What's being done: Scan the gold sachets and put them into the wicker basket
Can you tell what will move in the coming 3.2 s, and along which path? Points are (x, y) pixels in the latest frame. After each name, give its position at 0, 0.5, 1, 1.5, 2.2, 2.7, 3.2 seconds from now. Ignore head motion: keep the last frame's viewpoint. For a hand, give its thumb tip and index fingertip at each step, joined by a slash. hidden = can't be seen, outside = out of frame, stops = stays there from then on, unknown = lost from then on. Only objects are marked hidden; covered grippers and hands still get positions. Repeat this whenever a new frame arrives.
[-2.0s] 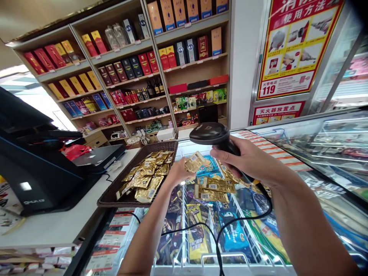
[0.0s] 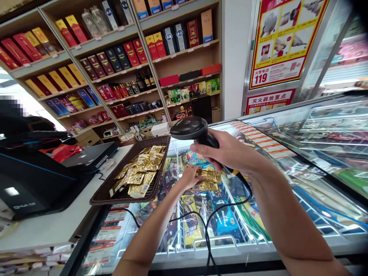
black handheld barcode scanner: (197, 133) (192, 141) (189, 145) (179, 161) (187, 148) (196, 142) (192, 144)
gold sachet: (208, 176) (200, 187) (155, 163) (109, 169) hidden hidden hidden
gold sachet: (205, 186) (205, 186) (205, 186) (205, 186) (205, 186) (208, 196) (156, 160)
left hand: (206, 178)/(203, 170) (205, 191)/(200, 179) (168, 157)/(169, 157) (144, 150)/(146, 152) (126, 158)/(124, 158) (210, 210)/(205, 188) (160, 156)/(158, 160)
right hand: (189, 150)/(196, 148) (184, 161)/(193, 156) (179, 166)/(192, 162) (172, 186)/(181, 174) (180, 167)/(192, 164) (189, 166)/(198, 157) (185, 169)/(192, 161)

